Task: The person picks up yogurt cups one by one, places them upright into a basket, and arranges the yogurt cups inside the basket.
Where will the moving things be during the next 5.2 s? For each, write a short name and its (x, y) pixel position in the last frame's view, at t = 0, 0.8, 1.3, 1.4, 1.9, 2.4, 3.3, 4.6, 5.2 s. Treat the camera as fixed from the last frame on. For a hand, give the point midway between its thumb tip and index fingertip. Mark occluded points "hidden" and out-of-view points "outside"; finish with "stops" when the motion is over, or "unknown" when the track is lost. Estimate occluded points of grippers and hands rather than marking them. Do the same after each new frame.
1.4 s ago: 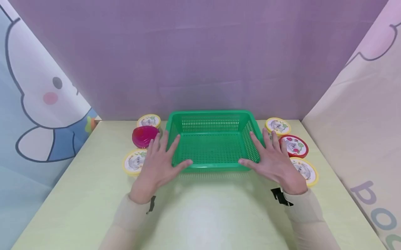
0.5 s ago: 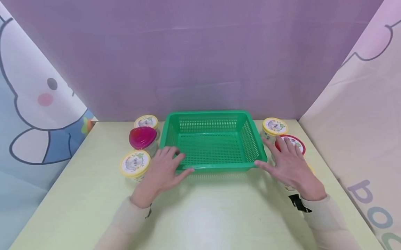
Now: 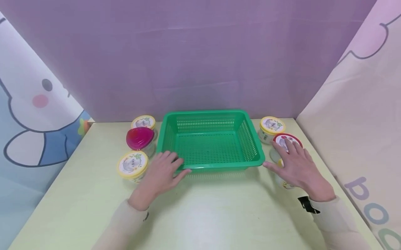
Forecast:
yogurt cup with yellow lid: (293, 173) (293, 173) (291, 172) (291, 172) (289, 168) (284, 156) (271, 138) (236, 137) (228, 140)
right hand: (268, 152) (277, 164) (279, 166) (279, 166) (277, 162) (274, 151) (262, 132) (223, 134) (214, 137)

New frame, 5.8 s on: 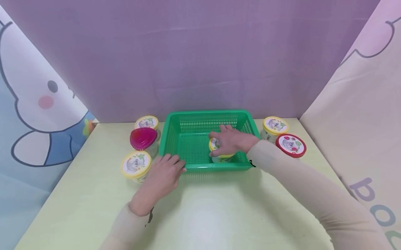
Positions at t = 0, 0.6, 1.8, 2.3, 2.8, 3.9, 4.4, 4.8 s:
yogurt cup with yellow lid: (221, 148) (213, 152) stops
right hand: (208, 147) (199, 153) (209, 133) (227, 133) (243, 131) (269, 132) (274, 136) (275, 139)

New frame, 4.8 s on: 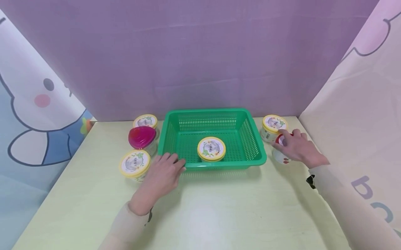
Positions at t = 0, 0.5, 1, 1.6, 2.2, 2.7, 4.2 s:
yogurt cup with red lid: (288, 147) (287, 148) (286, 148) (283, 142) (279, 133) (274, 127) (248, 133)
right hand: (274, 137) (274, 141) (274, 140) (272, 135) (269, 126) (265, 120) (237, 128)

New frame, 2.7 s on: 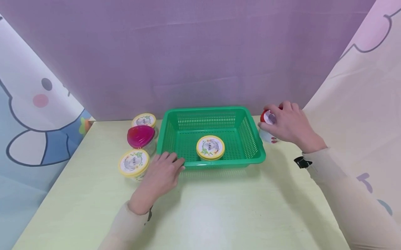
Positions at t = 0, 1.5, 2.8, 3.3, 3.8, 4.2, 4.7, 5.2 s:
yogurt cup with red lid: (273, 125) (247, 132) (238, 143) (237, 146) (237, 147) stops
right hand: (264, 118) (236, 126) (225, 140) (224, 146) (222, 149) (223, 139) (229, 129) (238, 120)

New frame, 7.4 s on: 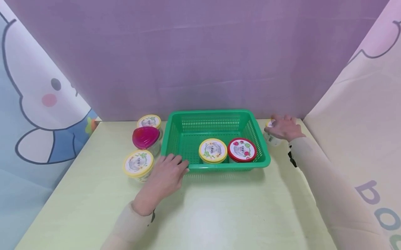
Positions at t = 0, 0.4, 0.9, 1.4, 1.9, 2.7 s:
yogurt cup with yellow lid: (277, 131) (278, 133) (277, 132) (275, 125) (273, 117) (265, 110)
right hand: (267, 123) (267, 125) (266, 123) (266, 116) (265, 109) (256, 100)

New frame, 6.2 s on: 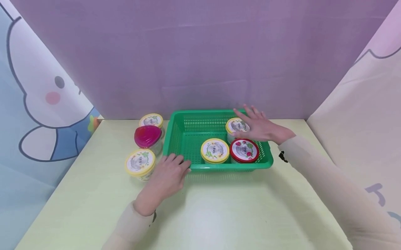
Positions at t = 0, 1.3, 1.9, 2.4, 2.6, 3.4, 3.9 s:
left hand: (189, 168) (188, 168) (188, 168) (187, 167) (186, 167) (169, 139) (160, 125)

